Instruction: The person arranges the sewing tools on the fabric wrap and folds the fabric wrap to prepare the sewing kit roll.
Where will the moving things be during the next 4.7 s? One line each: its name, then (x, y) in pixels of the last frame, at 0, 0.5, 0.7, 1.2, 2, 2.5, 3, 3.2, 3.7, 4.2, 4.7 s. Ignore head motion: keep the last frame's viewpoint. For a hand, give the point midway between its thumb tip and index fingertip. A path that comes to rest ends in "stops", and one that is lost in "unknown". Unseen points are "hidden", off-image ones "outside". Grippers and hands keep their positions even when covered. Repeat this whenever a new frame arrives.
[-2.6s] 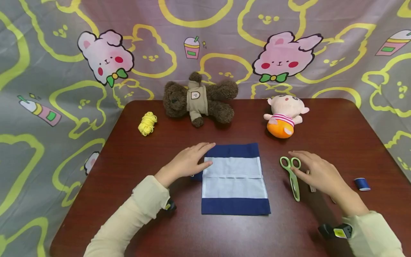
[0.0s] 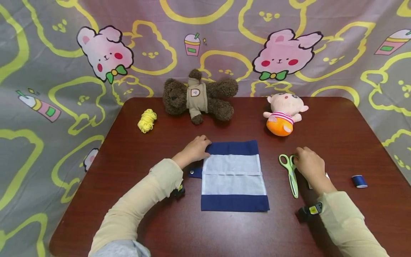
left hand: (211, 149) (211, 149) (211, 149) (211, 149) (211, 149) (211, 149) (211, 149) (212, 149) (214, 140) (211, 145) unknown
right hand: (298, 158) (297, 158) (297, 158) (298, 158) (297, 158) (296, 158) (296, 158) (295, 158) (294, 151) (298, 152) (300, 157)

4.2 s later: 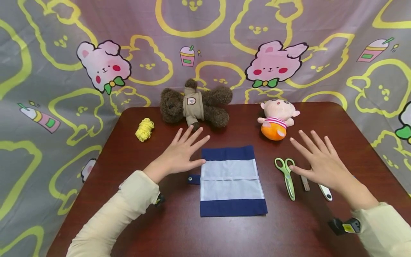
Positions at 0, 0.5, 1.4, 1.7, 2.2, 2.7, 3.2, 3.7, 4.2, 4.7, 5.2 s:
right hand: (291, 153) (293, 158) (285, 160) (283, 162) (285, 161) (286, 159) (288, 158) (293, 158) (295, 155) (297, 153) unknown

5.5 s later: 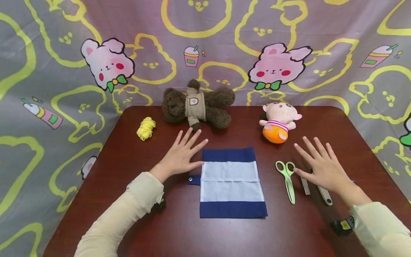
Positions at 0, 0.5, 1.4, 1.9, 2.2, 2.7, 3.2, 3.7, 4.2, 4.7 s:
light green scissors: (288, 179) (288, 179) (288, 179) (288, 179) (288, 179) (289, 179) (287, 170) (276, 160) (258, 153) (247, 152)
right hand: (295, 157) (293, 159) (296, 164) (293, 164) (295, 166) (297, 164) (296, 155) (287, 145) (271, 140) (259, 139)

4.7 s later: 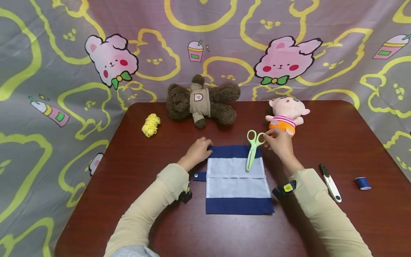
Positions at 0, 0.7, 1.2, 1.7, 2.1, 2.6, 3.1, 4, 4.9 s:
light green scissors: (253, 149) (237, 153) (234, 165) (233, 171) stops
right hand: (265, 135) (246, 140) (241, 150) (241, 156) stops

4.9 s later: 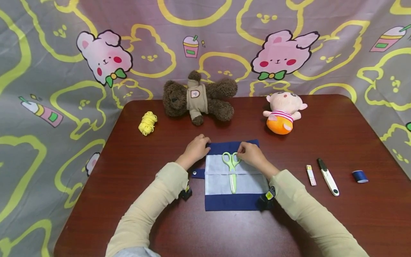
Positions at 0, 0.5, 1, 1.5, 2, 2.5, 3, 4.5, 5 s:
small white and pink needle case: (311, 175) (311, 175) (311, 175) (311, 175) (311, 175) (312, 175) (308, 170) (231, 160) (226, 163)
right hand: (238, 155) (242, 151) (290, 151) (315, 164) (310, 168) (310, 169) (306, 163) (235, 153) (228, 156)

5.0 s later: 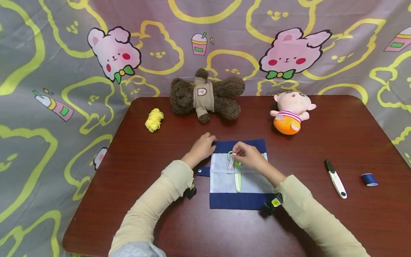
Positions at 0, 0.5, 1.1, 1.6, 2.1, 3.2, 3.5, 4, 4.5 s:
small white and pink needle case: (232, 161) (230, 162) (229, 169) (229, 171) stops
right hand: (234, 155) (230, 156) (229, 161) (228, 163) (228, 165) (227, 166) (233, 161) (276, 155) (315, 161)

